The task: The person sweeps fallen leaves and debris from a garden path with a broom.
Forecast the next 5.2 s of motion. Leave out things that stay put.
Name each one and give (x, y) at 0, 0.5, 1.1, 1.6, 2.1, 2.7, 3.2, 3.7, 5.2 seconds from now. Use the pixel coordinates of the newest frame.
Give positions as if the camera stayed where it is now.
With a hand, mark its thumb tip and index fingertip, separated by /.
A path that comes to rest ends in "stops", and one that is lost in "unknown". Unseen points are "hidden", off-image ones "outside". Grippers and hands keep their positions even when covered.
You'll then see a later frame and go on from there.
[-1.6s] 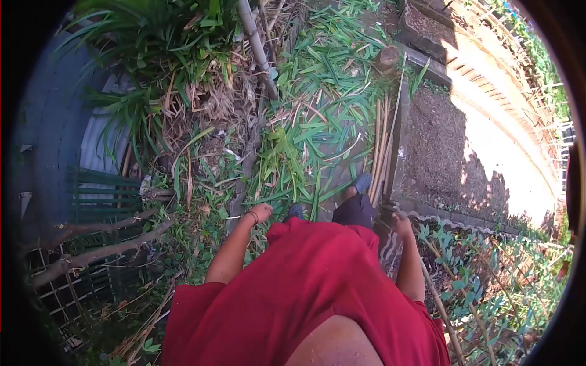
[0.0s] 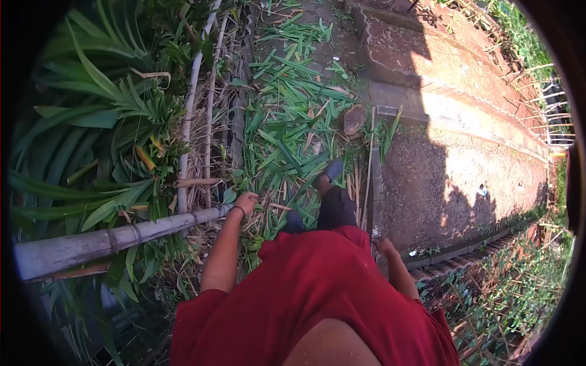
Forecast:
left hand: (255, 200)/(257, 196) (267, 182)/(267, 184) (259, 62)/(259, 67) (306, 62)/(306, 67) (320, 72)/(318, 76) (294, 60)/(294, 66) (258, 50)/(259, 56) (259, 32)/(259, 37) outside
right hand: (372, 238)/(373, 237) (370, 154)/(369, 156) (332, 98)/(343, 116) (336, 118)/(335, 130) (340, 166)/(341, 168) (353, 132)/(359, 133) (348, 97)/(345, 97) (341, 68)/(340, 73) outside

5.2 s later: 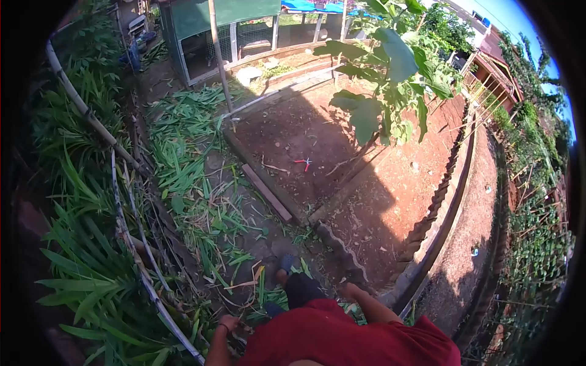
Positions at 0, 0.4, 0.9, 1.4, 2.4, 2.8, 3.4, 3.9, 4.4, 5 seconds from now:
red-handled pruning shears: (305, 163) (305, 163) (305, 163) (305, 163) (305, 163) (305, 163) (305, 163) (305, 162) (302, 156) (263, 147)
left hand: (238, 320)/(236, 320) (222, 278)/(221, 278) (207, 228)/(210, 229) (188, 181)/(189, 187) (240, 179)/(245, 185) (259, 179)/(263, 184) (261, 184)/(265, 187) (261, 184)/(265, 187) (260, 186)/(265, 189) (239, 152)/(241, 161)
right hand: (339, 294)/(338, 291) (317, 236)/(319, 236) (294, 206)/(298, 208) (267, 146)/(271, 150) (302, 148)/(307, 151) (304, 154)/(310, 157) (303, 166)/(309, 168) (303, 168)/(308, 170) (303, 157)/(304, 163) (271, 143)/(273, 147)

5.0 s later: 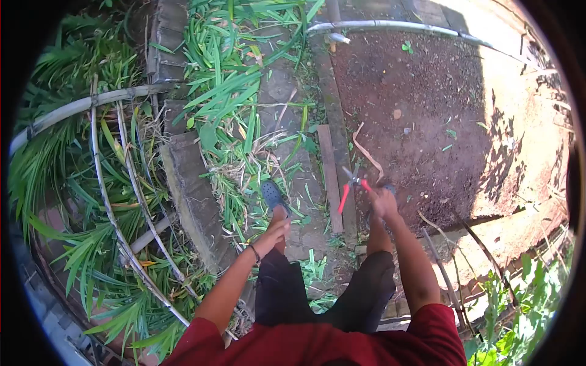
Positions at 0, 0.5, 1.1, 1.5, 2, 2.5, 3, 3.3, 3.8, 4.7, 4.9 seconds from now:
red-handled pruning shears: (353, 185) (147, 262) (86, 252) (47, 178) hidden hidden hidden hidden hidden hidden hidden
left hand: (285, 226)/(288, 222) (138, 286)/(156, 268) (85, 253)/(83, 249) (41, 183)/(40, 180) unknown
right hand: (370, 194)/(371, 195) (175, 278)/(185, 290) (93, 303)/(92, 275) (42, 228)/(38, 195) unknown

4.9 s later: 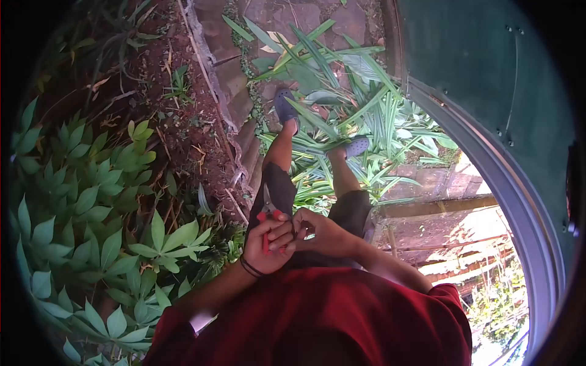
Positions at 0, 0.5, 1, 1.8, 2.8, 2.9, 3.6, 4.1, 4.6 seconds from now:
red-handled pruning shears: (270, 218) (281, 198) (280, 195) (283, 194) (295, 195) (296, 195) (210, 178) (193, 167) (192, 3)
machete: hidden hidden (334, 114) (394, 144) (354, 108) (354, 105) (370, 149) (384, 224) (450, 170)
left hand: (278, 220)/(279, 219) (275, 193)/(277, 189) (276, 195)/(277, 190) (282, 196)/(282, 190) (294, 199)/(294, 192) (296, 199)/(294, 192) (212, 193)/(213, 182) (190, 182)/(191, 172) (179, 23)/(190, 13)
right hand: (294, 242)/(300, 226) (326, 108)/(323, 112) (318, 114)/(315, 117) (387, 152)/(385, 152) (357, 126)/(350, 128) (357, 126)/(346, 128) (378, 198)/(383, 189) (368, 255)/(369, 249) (438, 219)/(424, 223)

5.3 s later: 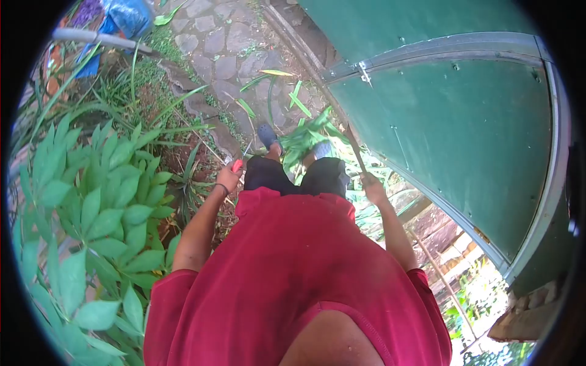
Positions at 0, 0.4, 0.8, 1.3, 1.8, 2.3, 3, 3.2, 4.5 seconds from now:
red-handled pruning shears: (240, 162) (242, 114) (256, 112) (187, 102) (167, 43) (161, 28) (134, 46) (120, 40) hidden
machete: (356, 152) (362, 173) (367, 140) (276, 48) (272, 12) outside outside outside hidden
left hand: (242, 170)/(240, 166) (243, 124)/(240, 120) (255, 122)/(253, 114) (187, 110)/(187, 108) (164, 50)/(166, 47) (160, 34)/(161, 34) (137, 45)/(139, 46) (121, 39)/(124, 40) unknown
right hand: (362, 175)/(362, 178) (361, 194)/(357, 197) (370, 160)/(370, 165) (280, 59)/(286, 64) (308, 93)/(311, 95) outside outside outside unknown

